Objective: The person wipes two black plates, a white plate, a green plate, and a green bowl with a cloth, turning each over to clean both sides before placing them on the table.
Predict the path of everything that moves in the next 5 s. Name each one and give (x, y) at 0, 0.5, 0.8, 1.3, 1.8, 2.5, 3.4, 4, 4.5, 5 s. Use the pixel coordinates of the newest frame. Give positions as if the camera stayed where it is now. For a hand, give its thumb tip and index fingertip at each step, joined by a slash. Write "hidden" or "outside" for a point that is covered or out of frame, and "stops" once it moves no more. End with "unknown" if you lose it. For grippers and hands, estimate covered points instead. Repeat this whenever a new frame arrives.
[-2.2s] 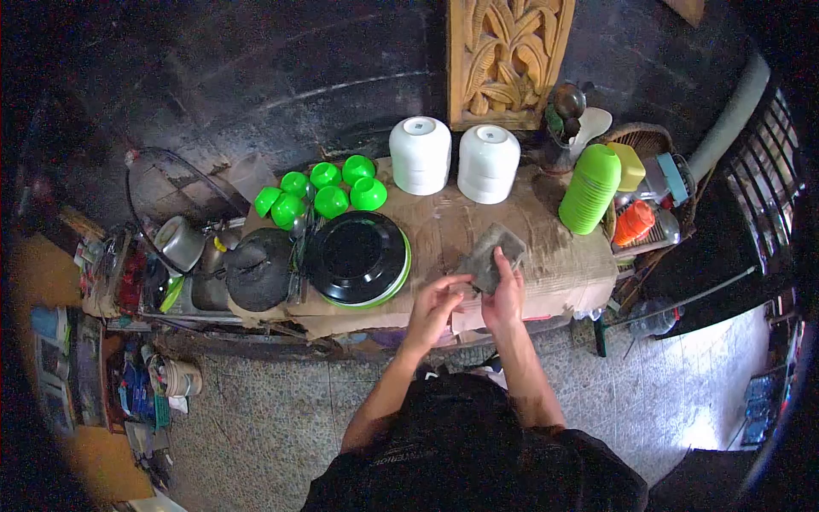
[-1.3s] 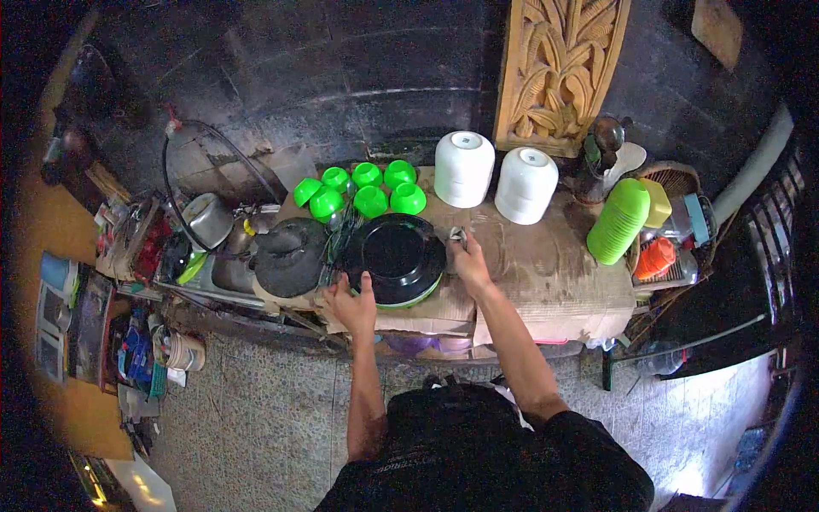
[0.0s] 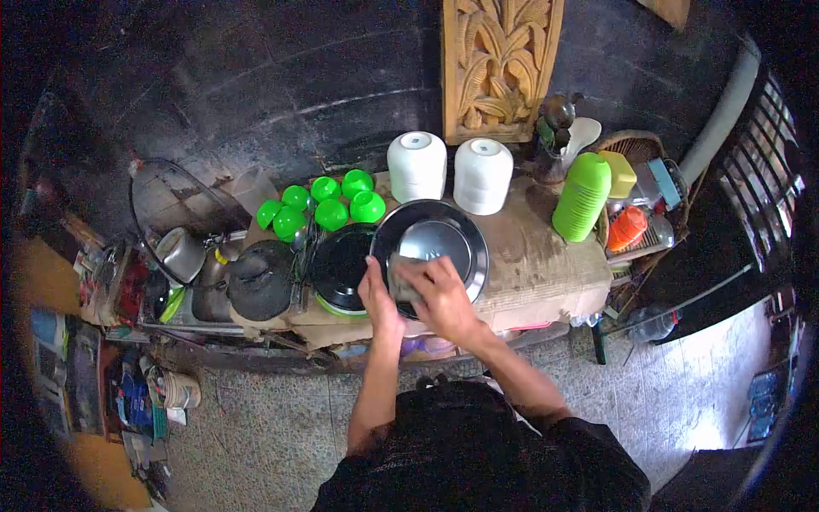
grey folded cloth: (404, 276) (458, 253) (419, 284) (436, 255) (467, 273) (388, 280) (439, 244) (446, 243) (473, 263) (422, 288)
glossy black plate: (429, 259) (434, 262) (434, 265) (454, 274) (418, 260) (434, 260) (445, 262) (450, 271) (423, 266) (460, 267)
left hand: (367, 258)/(389, 256) (371, 258)/(396, 252) (371, 259)/(394, 255) (394, 265)/(414, 265) (353, 260)/(378, 252) (353, 269)/(390, 261) (377, 264)/(395, 261) (380, 269)/(406, 269) (347, 271)/(369, 267) (390, 266)/(416, 272)
right hand: (422, 298)/(402, 269) (474, 271)/(462, 239) (438, 301)/(421, 269) (450, 271)/(445, 241) (471, 291)/(467, 264) (402, 300)/(393, 268) (452, 265)/(445, 234) (460, 260)/(452, 228) (478, 281)/(474, 253) (432, 308)/(426, 280)

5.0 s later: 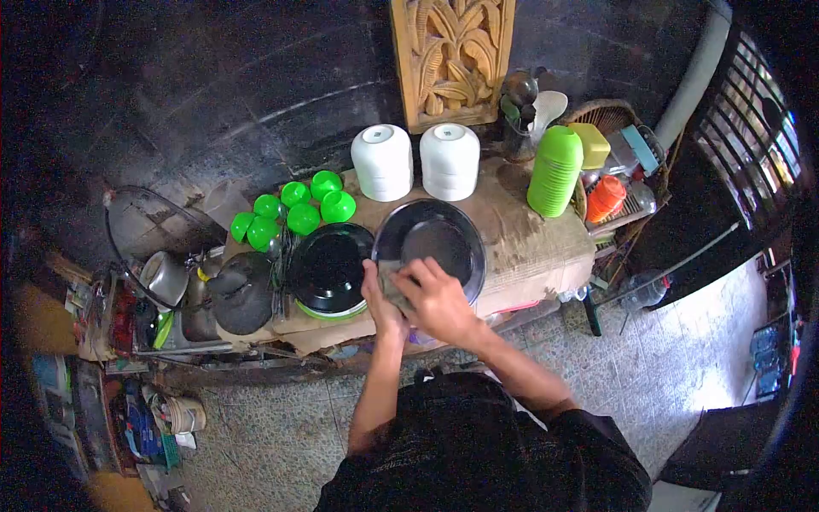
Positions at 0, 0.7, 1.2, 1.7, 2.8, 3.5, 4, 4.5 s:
grey folded cloth: (394, 283) (469, 230) (487, 248) (455, 288) (448, 257) (470, 223) (443, 283) (516, 256)
glossy black plate: (430, 257) (462, 247) (467, 258) (468, 259) (467, 262) (461, 263) (459, 256) (462, 253)
left hand: (362, 264)/(389, 267) (393, 253)/(413, 247) (409, 254)/(432, 250) (406, 254)/(423, 262) (411, 251)/(429, 254) (404, 254)/(421, 256) (410, 258)/(420, 253) (410, 251)/(425, 244)
right hand: (407, 301)/(398, 274) (478, 249)/(474, 215) (496, 260)/(488, 234) (471, 301)/(456, 275) (460, 278)/(453, 246) (480, 231)/(480, 215) (457, 299)/(448, 278) (520, 273)/(519, 244)

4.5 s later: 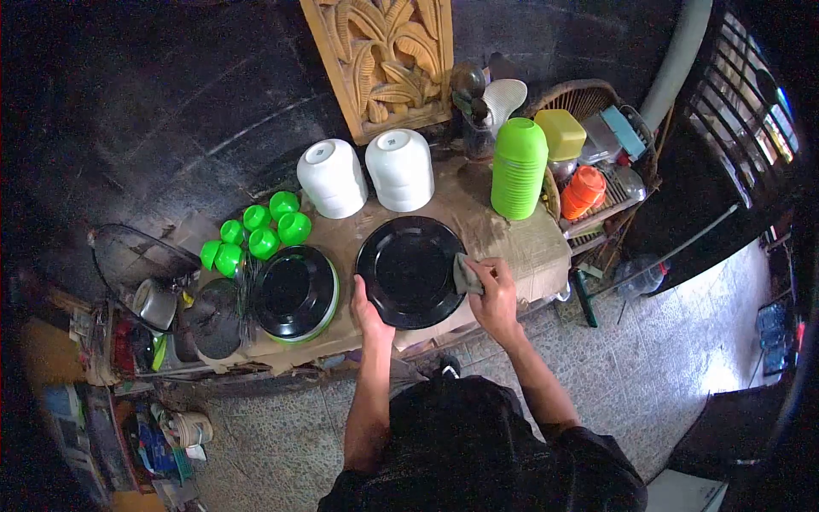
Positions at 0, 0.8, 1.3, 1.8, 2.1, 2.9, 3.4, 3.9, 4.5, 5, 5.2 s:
grey folded cloth: (467, 274) (463, 287) (453, 287) stops
glossy black plate: (294, 291) (294, 291) (294, 291) (293, 291) (292, 291) (293, 292) (294, 294) (295, 290) (293, 289) (277, 292) (295, 278)
left hand: (355, 275)/(374, 264) (398, 250)/(382, 254) (288, 282)/(275, 283) (277, 301)/(253, 315) (275, 301)/(249, 311) (277, 301)/(246, 313) (273, 304)/(249, 313) (277, 297)/(258, 305) (274, 303)/(259, 320) (246, 301)/(236, 311) (263, 298)/(260, 295)
right hand: (474, 292)/(469, 261) (472, 301)/(463, 273) (466, 300)/(454, 273) stops

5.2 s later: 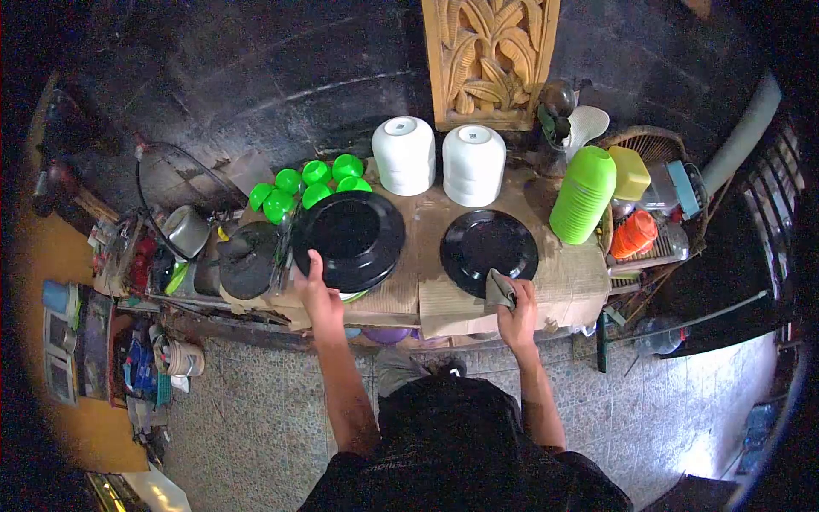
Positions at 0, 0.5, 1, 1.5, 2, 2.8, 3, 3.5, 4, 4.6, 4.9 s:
grey folded cloth: (500, 289) (495, 255) (477, 302) (441, 294) (459, 287) (465, 243) (419, 276) (475, 303) (491, 246) (484, 262) (452, 287)
glossy black plate: (348, 239) (465, 279) (466, 271) (464, 275) (465, 276) (470, 283) (466, 268) (447, 252) (473, 279) (455, 270) (456, 270)
left hand: (311, 250)/(306, 247) (398, 266)/(423, 265) (398, 262)/(418, 261) (401, 265)/(421, 264) (402, 264)/(424, 263) (396, 265)/(422, 262) (390, 264)/(423, 255) (378, 259)/(405, 246) (408, 267)/(435, 265) (386, 264)/(409, 257) (389, 260)/(412, 258)
right hand: (506, 302)/(504, 277) (505, 272)/(502, 241) (492, 318)/(478, 291) (458, 310)/(444, 282) (472, 304)/(461, 272) (475, 258)/(472, 229) (431, 292)/(423, 262) (484, 319)/(474, 294) (494, 258)/(500, 228) (490, 278)/(486, 245) (465, 302)/(460, 266)

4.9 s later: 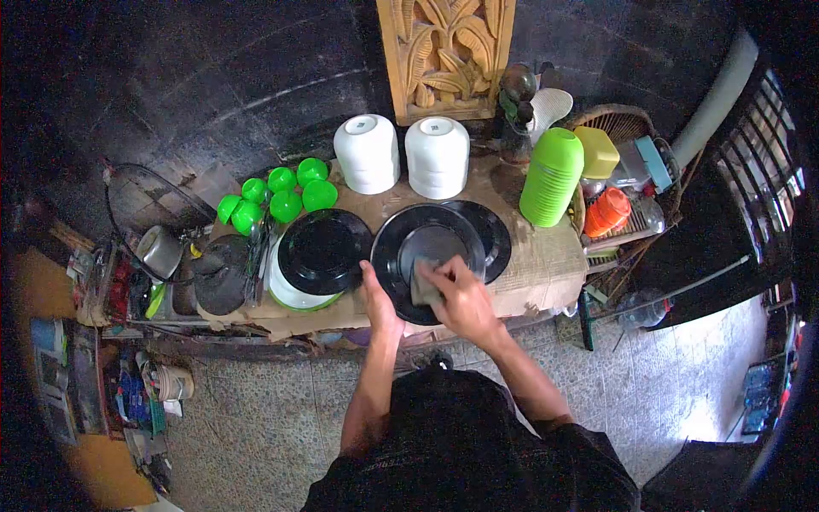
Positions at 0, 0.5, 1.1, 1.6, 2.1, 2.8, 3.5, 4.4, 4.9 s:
grey folded cloth: (425, 282) (466, 233) (398, 312) (469, 242) (419, 298) (433, 278) (399, 292) (432, 288) (423, 230)
glossy black plate: (427, 264) (432, 272) (409, 259) (422, 263) (426, 263) (431, 264) (437, 259) (401, 246) (438, 268)
left hand: (359, 261)/(382, 256) (364, 265)/(394, 258) (347, 263)/(367, 256) (351, 264)/(377, 251) (355, 266)/(377, 254) (361, 259)/(384, 251) (366, 266)/(394, 256) (333, 261)/(360, 243) (373, 261)/(394, 255)
right hand: (440, 295)/(431, 260) (472, 244)/(471, 219) (414, 324)/(396, 297) (478, 254)/(474, 225) (439, 306)/(420, 282) (452, 295)/(434, 265) (411, 303)/(399, 279) (439, 310)/(431, 280) (443, 247)/(420, 222)

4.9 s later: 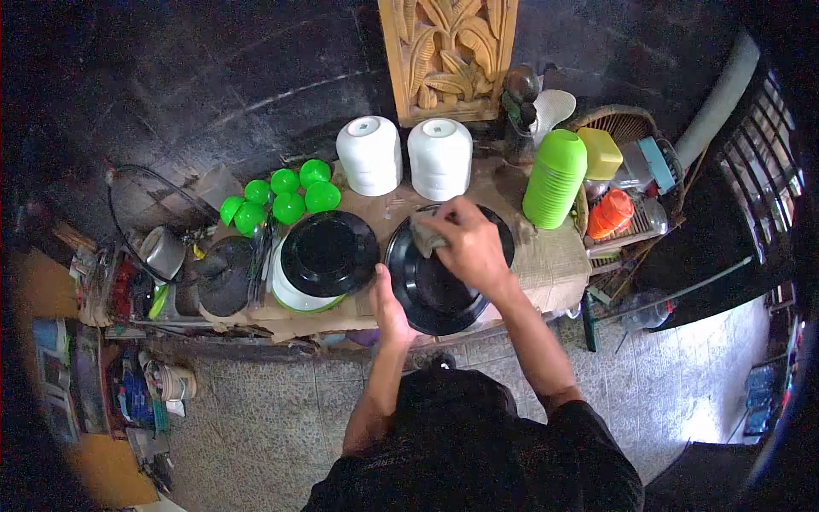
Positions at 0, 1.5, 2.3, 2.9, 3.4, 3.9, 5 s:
grey folded cloth: (426, 233) (466, 306) (479, 272) (477, 272) (479, 273) (443, 246) (400, 298)
glossy black plate: (440, 273) (434, 257) (463, 247) stops
glossy black plate: (330, 253) (330, 253) (330, 253) (324, 254) (314, 258) (402, 273) (394, 281)
left hand: (376, 264)/(397, 258) (379, 259)/(395, 258) (422, 262)/(413, 265) (306, 259)/(270, 264) (298, 256)/(280, 250) (329, 264)/(353, 258) (327, 275)/(351, 270)
right hand: (446, 250)/(423, 226) (477, 319)/(462, 295) (489, 286)/(478, 260) (487, 288)/(476, 260) (488, 286)/(478, 261) (457, 261)/(446, 232) (416, 311)/(392, 285)

